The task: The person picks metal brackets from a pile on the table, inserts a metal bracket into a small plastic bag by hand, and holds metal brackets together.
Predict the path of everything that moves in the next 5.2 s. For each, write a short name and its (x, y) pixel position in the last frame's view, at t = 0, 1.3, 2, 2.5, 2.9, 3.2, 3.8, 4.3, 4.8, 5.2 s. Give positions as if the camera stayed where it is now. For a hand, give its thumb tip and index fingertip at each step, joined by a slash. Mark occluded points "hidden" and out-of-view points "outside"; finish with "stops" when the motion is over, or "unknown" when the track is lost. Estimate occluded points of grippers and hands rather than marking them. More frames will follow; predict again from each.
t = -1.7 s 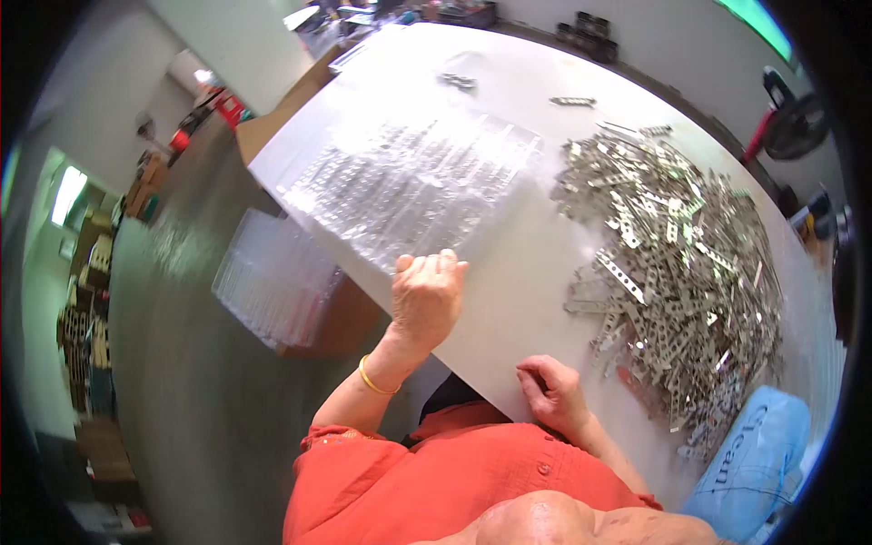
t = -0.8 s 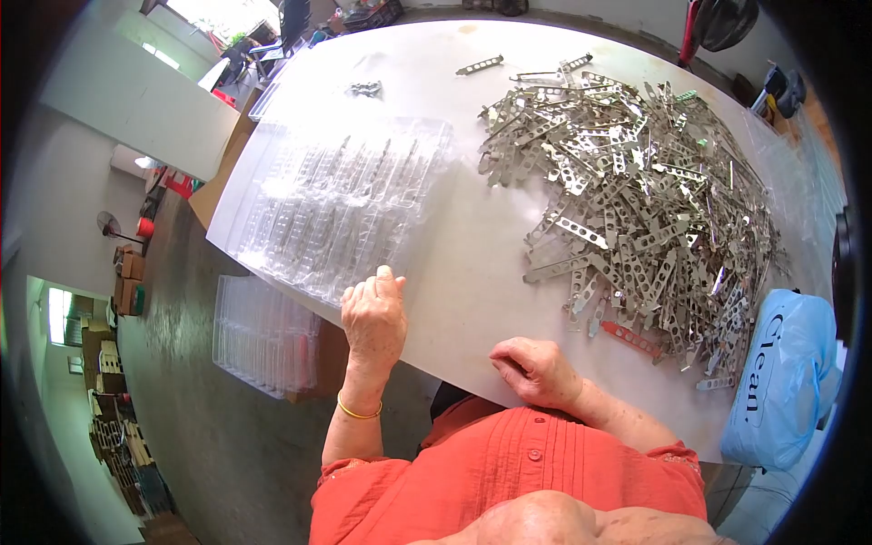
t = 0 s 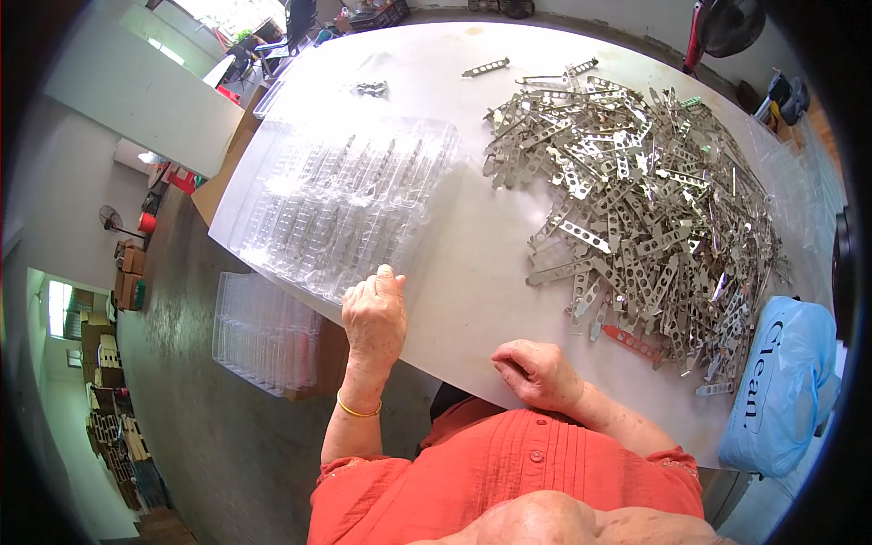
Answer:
perforated metal bracket: hidden hidden hidden hidden hidden hidden hidden hidden (632, 248) (588, 265)
left hand: (402, 279)/(390, 269) (403, 283)/(380, 266) (495, 317)/(490, 322) (555, 313)/(551, 315) (603, 293)/(598, 294) (626, 225)/(623, 224) (630, 182)/(631, 175) (634, 202)/(634, 200) (618, 267)/(620, 263) (560, 273)/(575, 266)
right hand: (503, 366)/(503, 359) (499, 364)/(499, 359) (505, 366)/(503, 358) (508, 375)/(509, 364) (548, 389)/(547, 382) (555, 391)/(552, 384) (560, 392)/(557, 385) (560, 392)/(555, 385) (561, 390)/(556, 383) (564, 386)/(561, 379)

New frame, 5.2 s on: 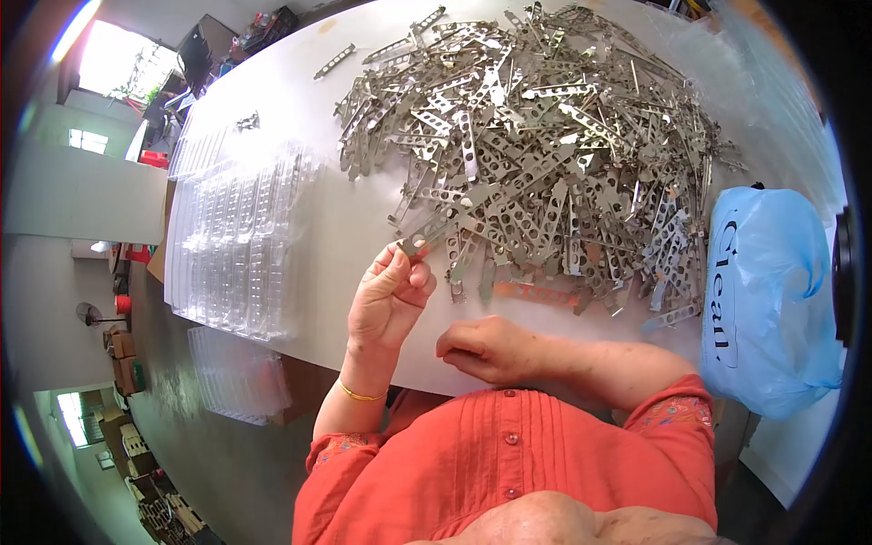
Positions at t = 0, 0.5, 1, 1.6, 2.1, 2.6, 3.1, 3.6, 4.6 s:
perforated metal bracket: (429, 233) (419, 283) (455, 297) (473, 294) (472, 296) (468, 298) (476, 297) (468, 296) (484, 280)
perforated metal bracket: (467, 147) (467, 147) (467, 147) (467, 147) (467, 147) (452, 206) (433, 276) (469, 317) (458, 295)
left hand: (397, 253)/(413, 239) (410, 288)/(421, 280) (445, 333)/(455, 324) (457, 261)/(450, 256) (488, 156)/(458, 165) (455, 152)/(445, 161) (418, 269)/(426, 263) (441, 294)/(453, 286) (453, 298)/(458, 303)
right hand: (454, 362)/(449, 356) (455, 355)/(449, 343) (471, 316)/(453, 315) (469, 306)/(462, 323) (465, 316)/(461, 328) (463, 315)/(459, 326) (472, 298)/(468, 314) (477, 291)/(469, 320) (469, 303)/(470, 314)

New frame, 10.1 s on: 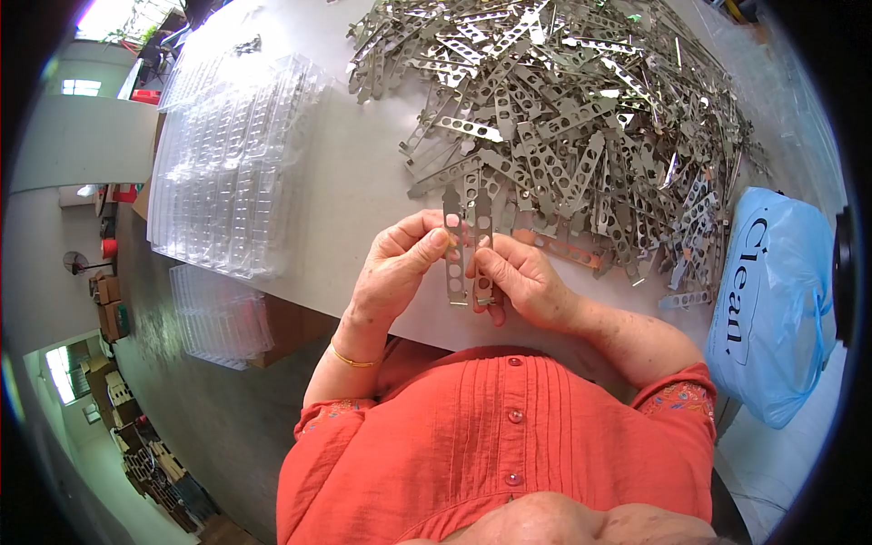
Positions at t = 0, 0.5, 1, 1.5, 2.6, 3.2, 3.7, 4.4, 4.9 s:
perforated metal bracket: (454, 245) (471, 259) (460, 249) stops
left hand: (442, 233)/(457, 233) (461, 249)/(475, 254) (455, 244)/(461, 246) (461, 251)/(461, 241) (447, 232)/(456, 229) stops

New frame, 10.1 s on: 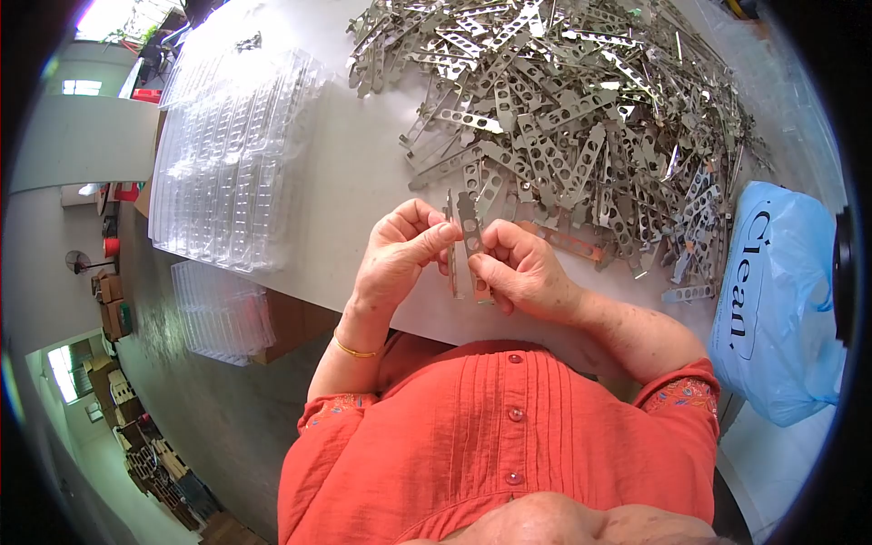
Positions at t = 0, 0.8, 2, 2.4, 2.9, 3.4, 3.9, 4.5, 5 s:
perforated metal bracket: (474, 245) (476, 244) (476, 255) (470, 270) (466, 278) (451, 253) (486, 278) (500, 202) (504, 195)
perforated metal bracket: (451, 244) (457, 245) (470, 248) (468, 258) (460, 269) (443, 253) (479, 274) (495, 200) (499, 192)
left hand: (450, 223)/(442, 227) (458, 228)/(445, 230) (473, 234)/(459, 226) (462, 242)/(479, 232) (457, 272)/(475, 262) (441, 235)/(468, 230) (497, 253)/(521, 259) (504, 218)/(524, 221) (502, 211)/(519, 221)
right hand: (478, 262)/(485, 262) (481, 255)/(486, 259) (475, 257)/(473, 266) (474, 269)/(469, 278) (472, 282)/(459, 278) (503, 219)/(493, 188) (524, 230)/(509, 224) (520, 180)/(516, 166) (520, 186)/(512, 148)

